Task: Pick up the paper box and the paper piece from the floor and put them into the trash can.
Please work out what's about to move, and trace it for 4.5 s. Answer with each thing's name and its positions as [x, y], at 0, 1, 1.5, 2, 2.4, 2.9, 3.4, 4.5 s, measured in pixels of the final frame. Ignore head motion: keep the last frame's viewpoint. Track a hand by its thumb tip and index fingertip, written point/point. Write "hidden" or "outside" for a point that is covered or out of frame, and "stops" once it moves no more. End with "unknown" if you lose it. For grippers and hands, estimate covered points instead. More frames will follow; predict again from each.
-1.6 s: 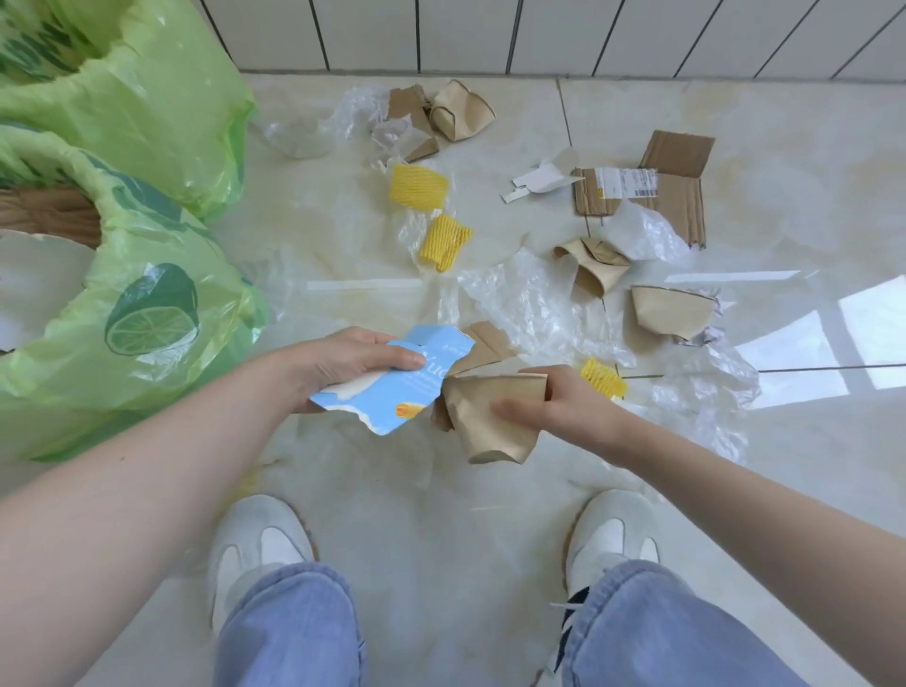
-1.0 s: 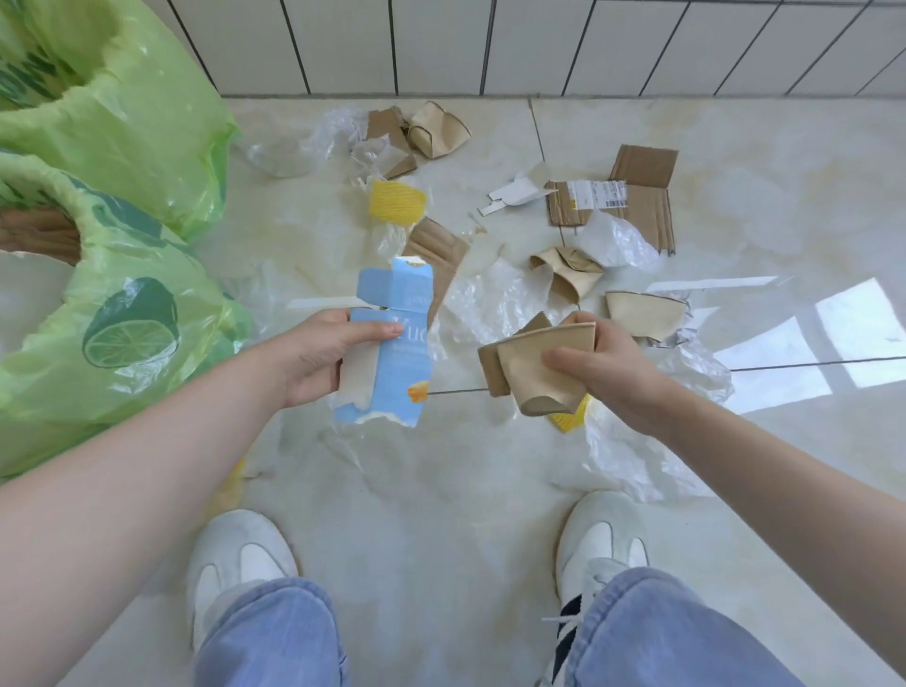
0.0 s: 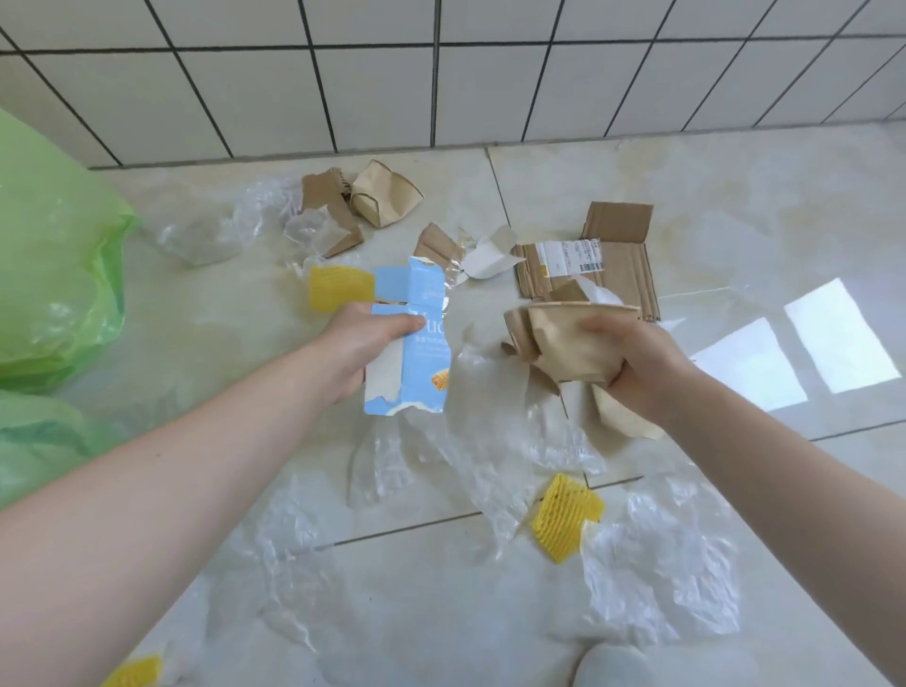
blue carton with cardboard scrap: [411, 344] [537, 362] [466, 364] [425, 330] [372, 313] [227, 400] outside outside
flattened paper cup with cardboard scraps: [569, 341] [579, 267] [561, 272] [543, 276] [523, 248] [424, 287] [135, 333] outside
crumpled brown paper cup: [549, 382] [549, 382] [512, 351] [472, 317] [424, 282] [282, 356] outside hidden
cardboard strip with white label: [561, 263] [561, 263] [519, 259] [499, 269] [514, 217] [402, 239] [33, 263] hidden
left hand: [422, 324]/[424, 320] [546, 341]/[529, 337] [476, 347]/[469, 344] [435, 313]/[429, 309] [377, 288]/[376, 284] [216, 371]/[229, 352] outside outside
right hand: [578, 326]/[573, 320] [585, 253]/[596, 249] [560, 256]/[583, 255] [549, 266]/[560, 260] [532, 236]/[535, 220] [427, 272]/[429, 258] [107, 302]/[108, 283] outside

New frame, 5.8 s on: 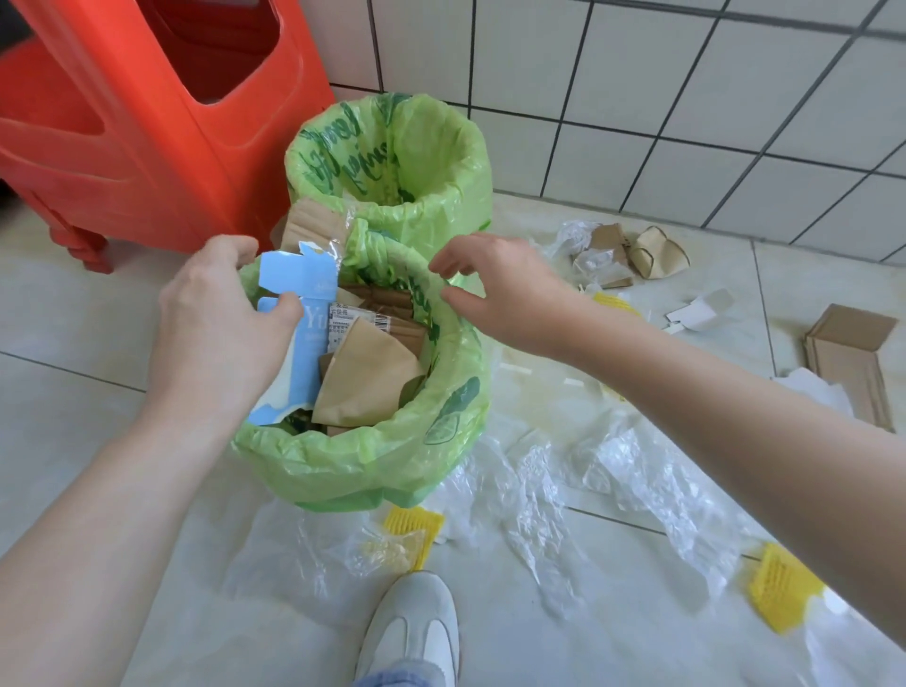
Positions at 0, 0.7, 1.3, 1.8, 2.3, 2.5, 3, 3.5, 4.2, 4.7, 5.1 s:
blue carton with cardboard scrap: [297, 333] [325, 336] hidden hidden hidden hidden hidden hidden hidden hidden hidden
torn corrugated cardboard piece: [612, 251] [612, 251] [612, 251] [612, 251] [599, 264] [596, 277] [591, 271] [589, 237] [582, 251] [583, 256] [599, 246]
small white paper slip: hidden hidden hidden hidden hidden hidden [614, 286] [614, 286] [620, 302] [624, 313] [628, 312]
left hand: [287, 288]/[252, 241] [578, 367]/[585, 342] [631, 306]/[634, 309] [645, 281]/[629, 266] [623, 294]/[591, 272] [605, 304]/[588, 271] [615, 305]/[585, 269] [581, 258]/[573, 255] [565, 262]/[569, 270] [567, 270]/[569, 278] [588, 260]/[584, 270]
right hand: [443, 280]/[430, 262] [674, 378]/[659, 371] [702, 307]/[696, 301] [657, 260]/[678, 229] [648, 290]/[662, 264] [677, 315]/[674, 282] [678, 325]/[650, 280] [638, 311]/[620, 271] [650, 317]/[627, 289] [647, 319]/[641, 304] [638, 324]/[639, 311]

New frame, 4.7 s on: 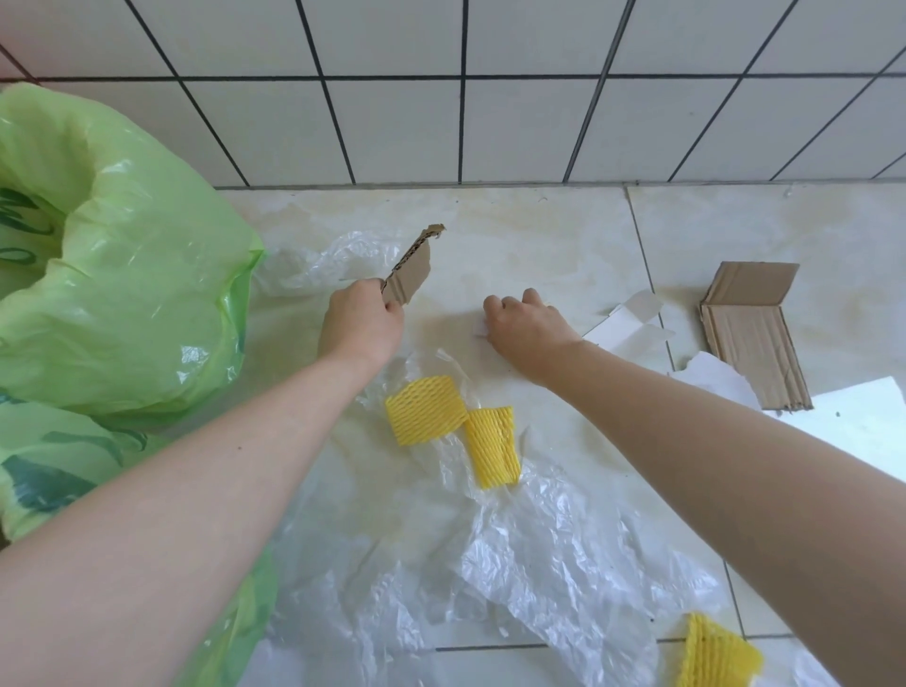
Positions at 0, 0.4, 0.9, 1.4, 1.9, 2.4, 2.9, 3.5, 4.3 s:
folded cardboard with flap: [753, 334] [753, 334] [753, 334] [753, 334] [753, 334] [753, 334] [754, 325] [729, 328] [663, 274]
torn corrugated cardboard piece: [409, 269] [422, 254] [429, 267] [428, 249] [559, 277] [634, 322] [630, 332] [629, 336] [510, 303]
crushed brown paper cup: hidden hidden hidden [572, 384] [792, 417] [849, 439] [823, 440] [794, 433] [733, 386]
small white paper slip: [481, 331] [485, 330] [489, 329] [505, 305] [741, 316] [805, 356] [768, 357] [744, 356] [709, 277]
left hand: [384, 300]/[384, 318] [401, 287]/[399, 304] [410, 296]/[408, 313] [420, 270]/[419, 281] [578, 286]/[565, 282] [668, 315]/[629, 324] [642, 332]/[616, 325] [639, 337]/[609, 330] [520, 315]/[501, 319]
right hand: [512, 330]/[503, 311] [500, 344]/[500, 322] [513, 325]/[507, 311] [512, 309]/[524, 315] [741, 322]/[754, 339] [803, 364]/[813, 371] [753, 372]/[786, 370] [722, 378]/[753, 376] [692, 288]/[707, 298]

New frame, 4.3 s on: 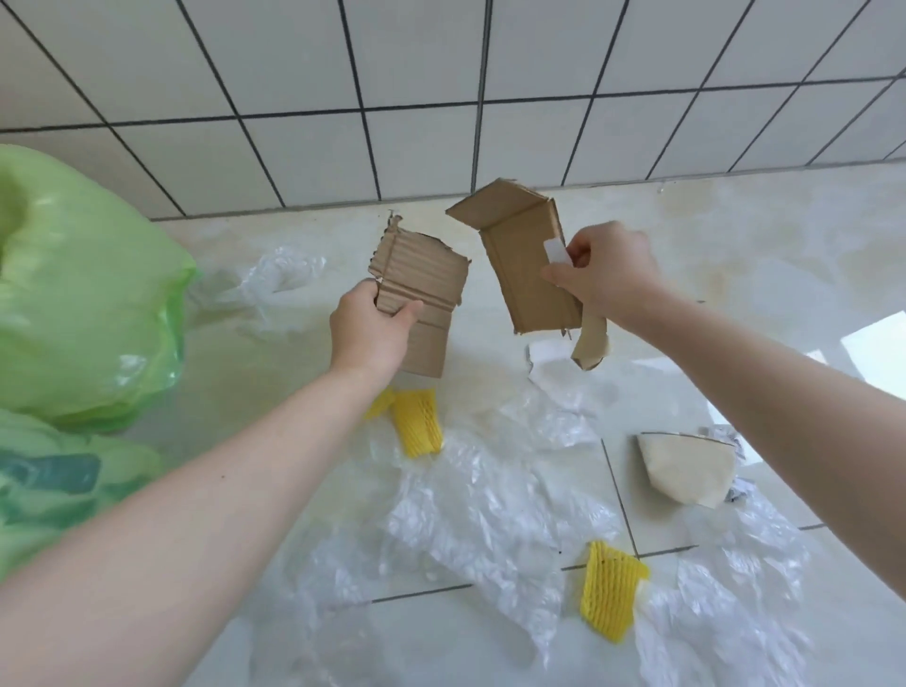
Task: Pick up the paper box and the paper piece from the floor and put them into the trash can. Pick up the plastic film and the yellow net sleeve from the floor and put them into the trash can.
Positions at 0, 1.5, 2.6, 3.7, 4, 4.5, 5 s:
folded cardboard with flap: [524, 255] outside outside hidden hidden hidden hidden
torn corrugated cardboard piece: [419, 295] outside hidden hidden hidden hidden hidden
crushed brown paper cup: [590, 340] outside outside hidden hidden hidden hidden
small white paper slip: [556, 254] outside hidden hidden hidden hidden hidden
flat beige paper cup: [688, 467] [688, 467] [688, 467] [688, 467] [674, 463] [662, 476] [659, 486]
crumpled printed receipt: [731, 460] hidden hidden hidden hidden [682, 426] [663, 436]
yellow foam net sleeve: [612, 589] [612, 589] [612, 589] [612, 589] [620, 626] [599, 616] [599, 604]
left hand: [417, 300]/[403, 305] outside outside [575, 600]/[583, 578] [616, 594]/[655, 562] [569, 584]/[592, 581] [559, 591]/[580, 584]
right hand: [549, 264]/[564, 272] outside outside [700, 504]/[689, 481] [688, 466]/[725, 433] [656, 484]/[688, 441] [659, 493]/[675, 461]

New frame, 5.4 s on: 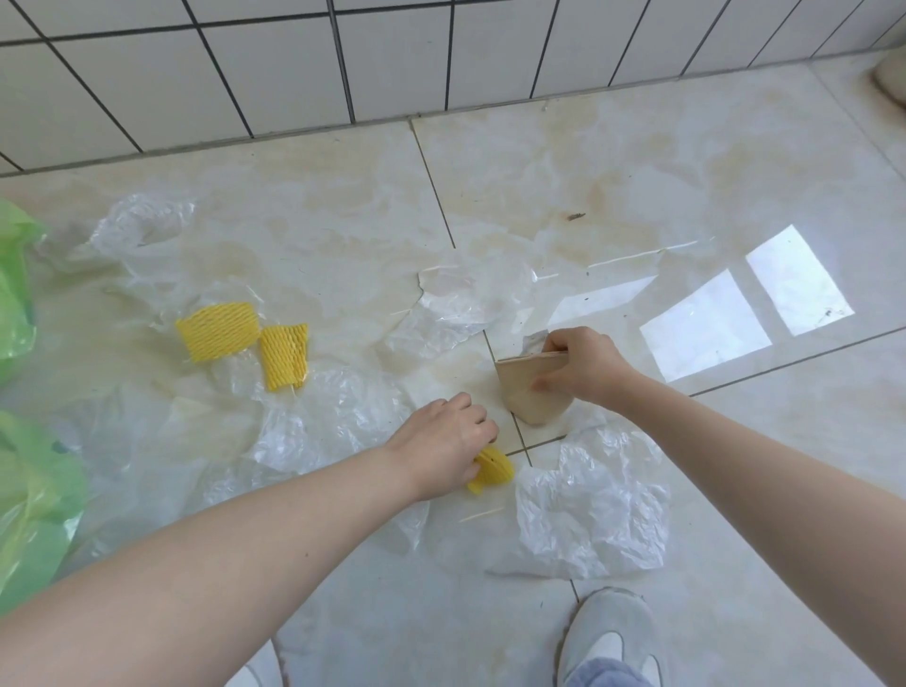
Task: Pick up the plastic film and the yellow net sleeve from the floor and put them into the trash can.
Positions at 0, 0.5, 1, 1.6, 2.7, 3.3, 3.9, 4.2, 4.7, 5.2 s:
flat beige paper cup: [534, 387] [554, 330] [538, 364] [542, 359] [504, 345] [339, 293] [18, 300] outside outside outside
crumpled printed receipt: [534, 341] [571, 288] [535, 328] [531, 318] [446, 323] [241, 290] outside hidden hidden hidden
white torn carton piece: [449, 293] [449, 293] [482, 301] [464, 290] [398, 342] [200, 352] outside outside outside outside
left hand: [482, 453]/[491, 431] [457, 345]/[462, 306] [472, 310]/[484, 273] [485, 313]/[508, 294] [412, 310]/[413, 316] [186, 279]/[200, 286] outside unknown
right hand: [536, 384]/[547, 370] [560, 327]/[570, 317] [549, 361]/[556, 351] [552, 362]/[559, 350] [516, 337]/[516, 330] [357, 277]/[355, 267] [88, 235]/[35, 234] outside outside outside

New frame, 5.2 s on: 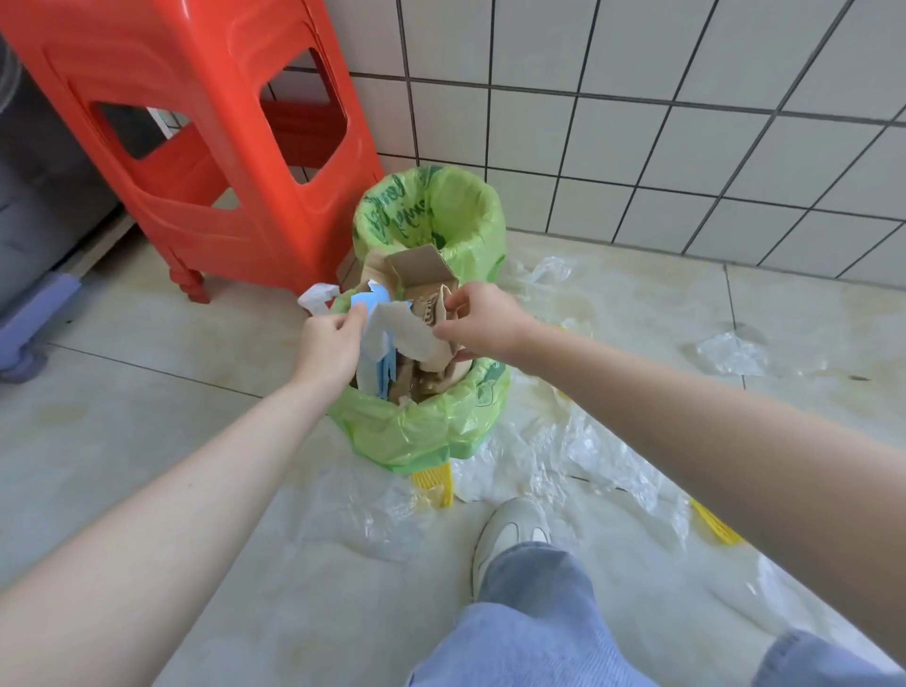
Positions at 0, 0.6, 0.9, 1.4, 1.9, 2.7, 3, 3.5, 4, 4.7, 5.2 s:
blue carton with cardboard scrap: [374, 319] [374, 319] [374, 313] [373, 311] [378, 307] [412, 324] [399, 325] [395, 325] stops
flat beige paper cup: [450, 333] [446, 332] [437, 331] [440, 332] [440, 322] [454, 338] [460, 344] [472, 350] stops
crumpled printed receipt: [320, 297] hidden hidden hidden hidden [330, 329] stops
white torn carton piece: [396, 334] [391, 363] [390, 363] [395, 364] [399, 363] [423, 368] stops
large clear plastic film: [623, 460] [623, 460] [623, 460] [623, 460] [623, 460] [623, 460] [623, 460] [623, 460] [623, 460] [644, 466] [654, 484]
narrow clear plastic film: [542, 465] [542, 465] [542, 465] [542, 465] [542, 465] [542, 465] [542, 465] [542, 465] [542, 465] [551, 524] [556, 534]
left hand: [364, 305]/[361, 341] [374, 321]/[354, 281] [362, 322]/[361, 294] [362, 327]/[364, 310] [366, 321]/[349, 288] [412, 381]/[397, 366] [396, 350]/[381, 333] [467, 347]/[479, 342] [568, 469]/[577, 456] [543, 532]/[554, 528] [547, 516]/[564, 517]
right hand: [449, 332]/[459, 318] [416, 341]/[442, 311] [420, 354]/[438, 311] [432, 355]/[441, 318] [444, 349]/[435, 299] [456, 367]/[446, 347] [471, 351]/[449, 317] [563, 405]/[548, 378] [653, 467]/[634, 451] [657, 508]/[628, 487] [651, 462]/[641, 461]

